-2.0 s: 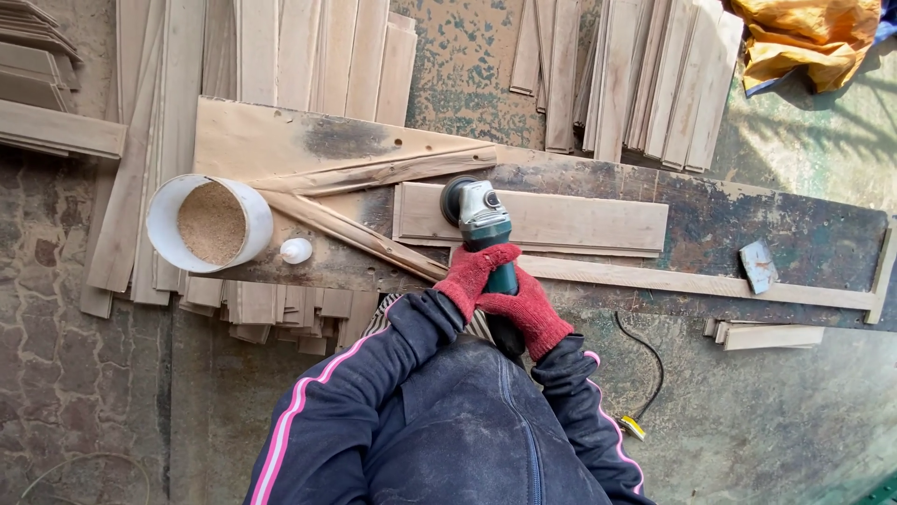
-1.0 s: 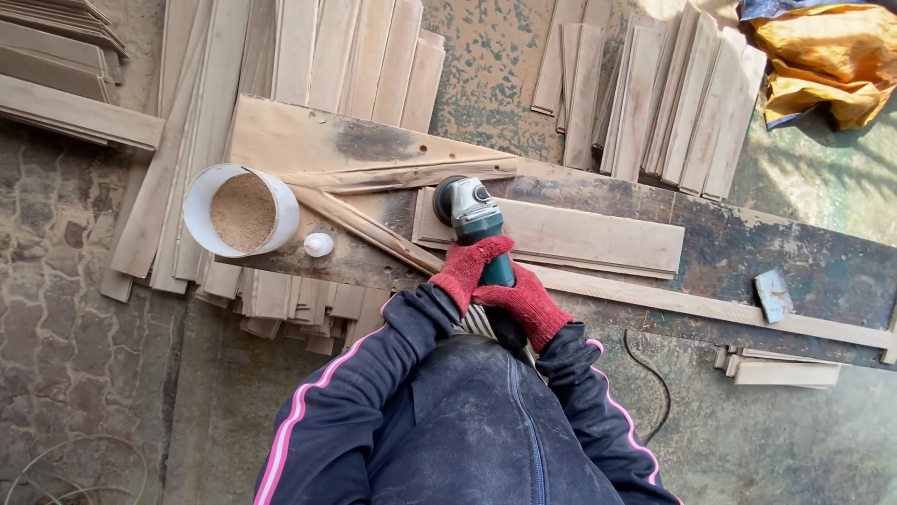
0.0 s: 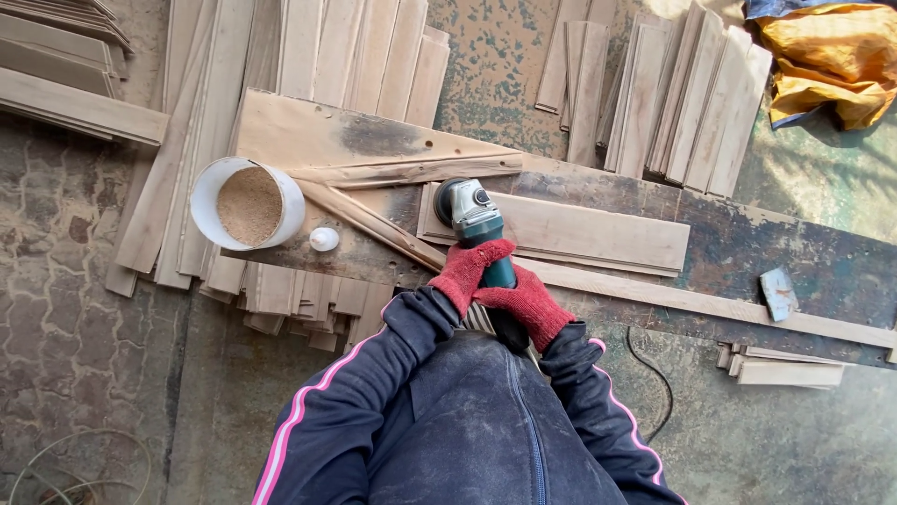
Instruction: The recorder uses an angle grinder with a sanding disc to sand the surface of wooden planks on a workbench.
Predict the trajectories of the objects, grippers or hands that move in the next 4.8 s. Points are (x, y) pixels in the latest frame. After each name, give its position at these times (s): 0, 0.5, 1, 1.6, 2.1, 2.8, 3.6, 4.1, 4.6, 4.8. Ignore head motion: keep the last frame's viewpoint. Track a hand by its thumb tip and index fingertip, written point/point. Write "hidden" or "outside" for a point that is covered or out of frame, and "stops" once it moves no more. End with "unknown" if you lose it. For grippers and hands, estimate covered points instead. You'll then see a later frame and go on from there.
teal and silver angle grinder: (478, 229) (562, 247) (484, 238) (550, 248) (507, 250) (499, 250) (469, 252) (487, 254) (536, 265) (550, 270)
left hand: (509, 246)/(495, 242) (581, 266)/(568, 259) (513, 251)/(494, 247) (570, 266)/(550, 259) (534, 266)/(515, 260) (528, 267)/(507, 262) (501, 269)/(482, 265) (519, 272)/(498, 268) (562, 286)/(544, 275) (573, 294)/(554, 282)
right hand: (465, 298)/(483, 282) (524, 295)/(537, 299) (471, 301)/(485, 289) (520, 296)/(532, 300) (489, 309)/(501, 301) (487, 313)/(498, 302) (464, 317)/(476, 303) (475, 318)/(487, 307) (509, 315)/(520, 312) (522, 319)/(531, 318)

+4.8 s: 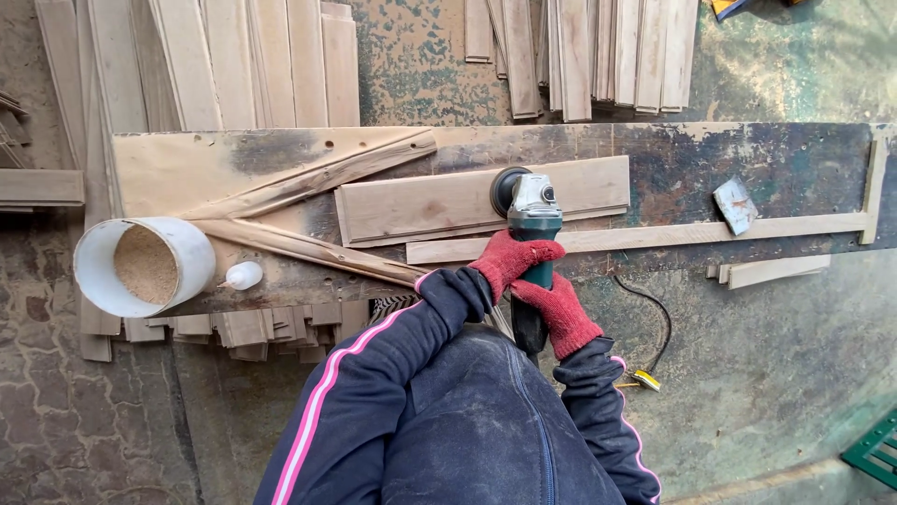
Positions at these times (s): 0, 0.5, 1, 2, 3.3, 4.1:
teal and silver angle grinder: (533, 229) (504, 232) (471, 233) (437, 247) (526, 205) (471, 220)
wide grooved wooden plank: (484, 201) (484, 201) (484, 201) (484, 201) (484, 201) (545, 175)
left hand: (560, 251)/(541, 239) (533, 253)/(517, 241) (506, 252)/(487, 245) (471, 265)/(456, 253) (560, 215)/(535, 210) (511, 217)/(491, 214)
right hand: (509, 286)/(521, 282) (481, 301)/(497, 290) (462, 302)/(479, 288) (435, 320)/(450, 297) (533, 273)/(541, 257) (518, 227)/(519, 233)

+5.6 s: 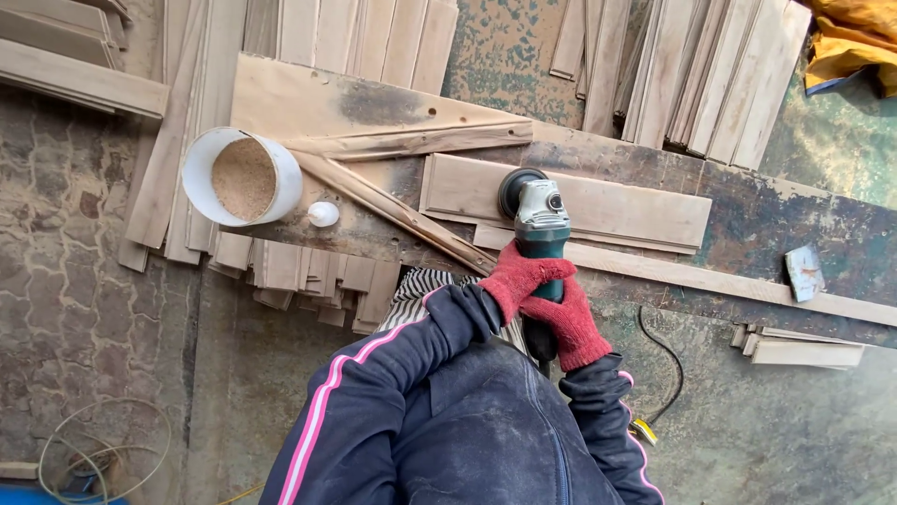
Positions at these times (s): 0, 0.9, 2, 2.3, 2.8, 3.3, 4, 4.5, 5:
teal and silver angle grinder: (541, 234) (487, 232) (498, 221) (571, 235) (514, 216) (484, 220) (492, 216) (525, 219) (590, 234)
left hand: (572, 265)/(550, 245) (512, 253)/(493, 245) (527, 237)/(506, 228) (590, 256)/(573, 242) (538, 231)/(521, 223) (514, 234)/(492, 230) (520, 231)/(497, 224) (546, 233)/(522, 224) (613, 253)/(587, 242)
right hand: (508, 300)/(533, 278) (468, 299)/(488, 271) (478, 284)/(496, 266) (533, 289)/(547, 280) (489, 281)/(505, 264) (471, 286)/(486, 266) (475, 278)/(488, 259) (508, 277)/(519, 266) (561, 286)/(569, 281)

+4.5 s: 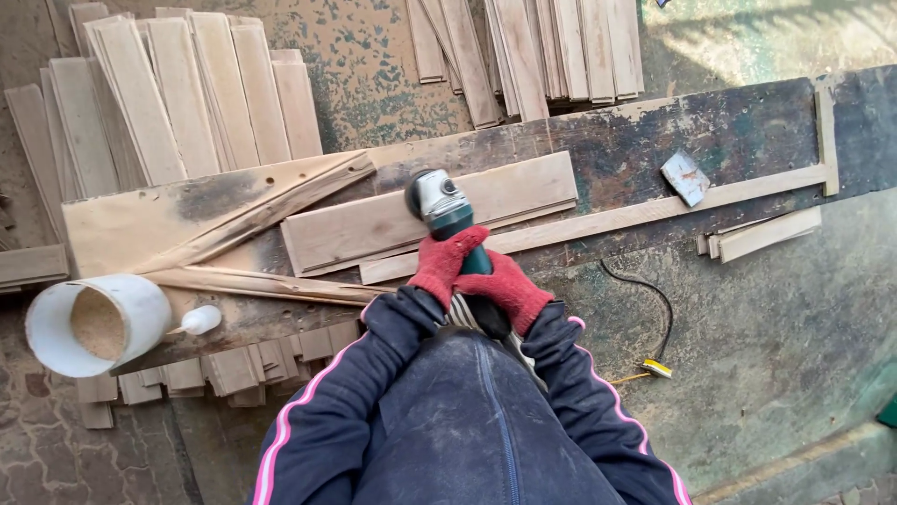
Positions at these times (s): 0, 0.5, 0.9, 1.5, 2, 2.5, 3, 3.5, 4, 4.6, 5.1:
teal and silver angle grinder: (451, 223) (516, 217) (453, 236) (498, 245) (417, 264) (461, 259) (389, 276) (502, 239) (508, 247) (497, 253) (491, 249)
left hand: (477, 229)/(458, 226) (541, 229)/(521, 223) (483, 250)/(464, 245) (522, 262)/(504, 253) (455, 265)/(431, 266) (494, 269)/(470, 266) (438, 256)/(405, 274) (527, 249)/(506, 246) (542, 260)/(516, 255) (528, 267)/(505, 262) (524, 264)/(498, 257)
right hand: (446, 286)/(460, 270) (500, 277)/(512, 268) (446, 302)/(457, 283) (486, 311)/(499, 294) (418, 332)/(429, 298) (459, 327)/(473, 301) (410, 333)/(420, 299) (496, 299)/(504, 283) (501, 308)/(509, 291) (491, 317)/(499, 300) (483, 315)/(492, 294)

